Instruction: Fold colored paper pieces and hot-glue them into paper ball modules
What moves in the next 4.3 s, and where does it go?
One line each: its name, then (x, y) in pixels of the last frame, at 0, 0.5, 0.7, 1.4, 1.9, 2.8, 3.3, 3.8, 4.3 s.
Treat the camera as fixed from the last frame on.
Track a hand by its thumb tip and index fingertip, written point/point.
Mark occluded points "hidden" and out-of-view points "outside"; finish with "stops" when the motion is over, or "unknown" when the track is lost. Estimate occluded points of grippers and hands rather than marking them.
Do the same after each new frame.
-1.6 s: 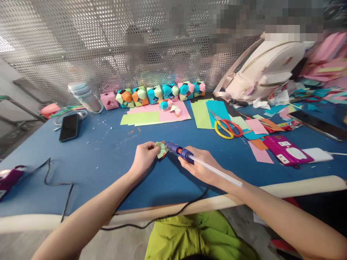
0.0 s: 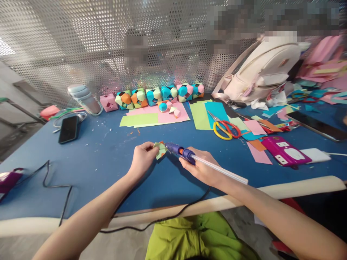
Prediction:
blue hot glue gun: (182, 152) (184, 150) (182, 150) (188, 144) (190, 143) stops
green and orange folded paper module: (160, 150) (160, 150) (161, 151) (157, 147) (161, 153) (170, 167) stops
left hand: (159, 148)/(160, 151) (160, 147)/(160, 150) (160, 148)/(161, 152) (157, 145)/(157, 147) (163, 147)/(159, 153) (171, 159)/(170, 161) (171, 159)/(171, 162) (171, 160)/(172, 164) (169, 159)/(169, 165)
right hand: (182, 158)/(186, 162) (183, 157)/(187, 161) (181, 157)/(186, 162) (186, 151)/(188, 154) (197, 156)/(206, 164) (175, 160)/(175, 161) (179, 163)/(173, 167) (175, 160)/(178, 165) (175, 162)/(176, 167)

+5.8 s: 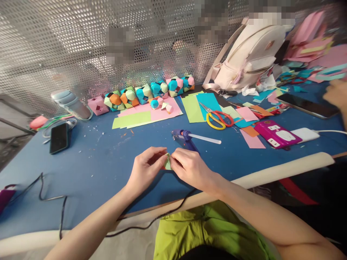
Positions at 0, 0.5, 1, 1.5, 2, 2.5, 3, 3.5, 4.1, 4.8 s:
blue hot glue gun: (184, 136) (184, 136) (184, 136) (184, 136) (184, 136) (184, 136) (184, 136) (194, 138) (150, 138) (99, 140)
green and orange folded paper module: (168, 162) (166, 167) (165, 157) (148, 144) (147, 139) (153, 105) (162, 115) stops
left hand: (167, 157)/(168, 152) (168, 158)/(169, 157) (164, 153)/(166, 155) (143, 137)/(149, 140) (145, 147)/(148, 135) (157, 110)/(157, 101) (153, 123)/(153, 117) (198, 146)/(192, 154) (156, 144)/(152, 151) (108, 148)/(102, 154)
right hand: (173, 157)/(177, 169) (170, 160)/(175, 169) (171, 156)/(172, 163) (188, 172)/(187, 179) (213, 149)/(214, 155) (205, 144)/(206, 149) (210, 147)/(211, 151) (209, 148)/(209, 150) (211, 150)/(212, 152) (210, 151)/(211, 153)

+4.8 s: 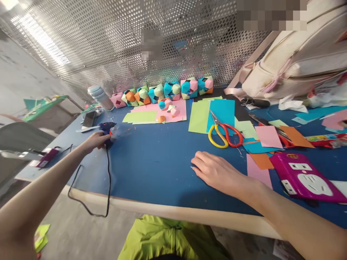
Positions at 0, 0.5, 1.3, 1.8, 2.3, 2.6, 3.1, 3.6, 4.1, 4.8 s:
scissors with red and yellow handles: (222, 132) (222, 132) (218, 130) (234, 123) (240, 129) (243, 136) (251, 129) (263, 140) stops
light green paper strip: (199, 116) (199, 116) (199, 116) (199, 109) (198, 109) (197, 113) (195, 115) (190, 115) (202, 144) (194, 147)
right hand: (195, 167)/(197, 170) (199, 169)/(199, 170) (224, 134)/(223, 131) (238, 128)/(239, 126) (242, 131)/(242, 129) (245, 137)/(244, 138) (227, 138)/(230, 137) (222, 138)/(222, 138) (212, 133)/(210, 132) (220, 128)/(216, 124)

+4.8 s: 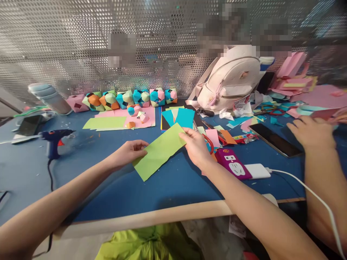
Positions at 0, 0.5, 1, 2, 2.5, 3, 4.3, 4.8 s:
light green paper strip: (160, 151) (151, 129) (150, 142) (157, 147) (151, 144) (152, 134) (178, 174) (175, 176)
left hand: (150, 152)/(151, 149) (146, 145)/(140, 141) (146, 138)/(144, 132) (134, 145)/(134, 143) (128, 143)/(129, 140) (131, 152)/(130, 146) (156, 145)/(160, 147) (156, 144)/(158, 147)
right hand: (179, 133)/(176, 130) (168, 141)/(169, 134) (169, 156)/(160, 146) (184, 143)/(175, 136) (179, 144)/(172, 138) (177, 136)/(180, 125) (173, 147)/(170, 148) (171, 155)/(164, 159)

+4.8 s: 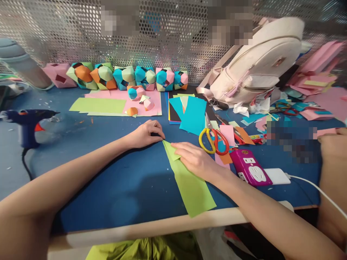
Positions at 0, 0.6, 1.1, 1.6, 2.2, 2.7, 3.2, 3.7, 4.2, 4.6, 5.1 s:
scissors with red and yellow handles: (212, 137) (212, 137) (212, 137) (212, 137) (212, 137) (212, 137) (212, 137) (212, 137) (212, 137) (212, 137) (205, 134)
left hand: (163, 138)/(165, 140) (165, 139)/(165, 141) (165, 139)/(166, 141) (164, 139)/(165, 141) (171, 149)/(175, 151) (174, 157)/(171, 154) (174, 158)/(176, 154) (171, 158)/(164, 153) (171, 158)/(164, 151) (172, 150)/(173, 142) (168, 154)/(169, 150)
right hand: (184, 153)/(174, 157) (180, 156)/(172, 157) (179, 157)/(170, 160) (179, 158)/(171, 159) (178, 164)/(172, 157) (189, 166)/(185, 164) (189, 159)/(179, 152) (200, 171)/(188, 157) (200, 170)/(189, 157) (198, 170)/(189, 163) (215, 141)/(210, 138)

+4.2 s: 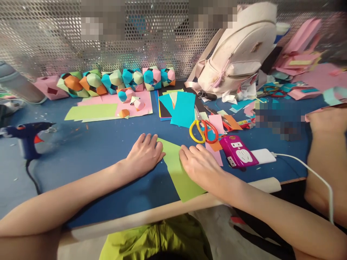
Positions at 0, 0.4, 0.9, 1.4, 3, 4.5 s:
scissors with red and yellow handles: (202, 129) (202, 129) (196, 127) (197, 126) (178, 175) (177, 174)
light green paper strip: (181, 170) (180, 170) (180, 164) (173, 142) (143, 131) (143, 132)
left hand: (163, 152)/(157, 147) (163, 145)/(164, 137) (160, 149)/(162, 146) (155, 139)/(151, 139) (129, 155)/(126, 142) (131, 157)/(130, 142)
right hand: (190, 160)/(180, 149) (189, 160)/(182, 155) (203, 131)/(199, 130) (203, 132)/(203, 129) (174, 177)/(167, 170) (170, 189)/(169, 171)

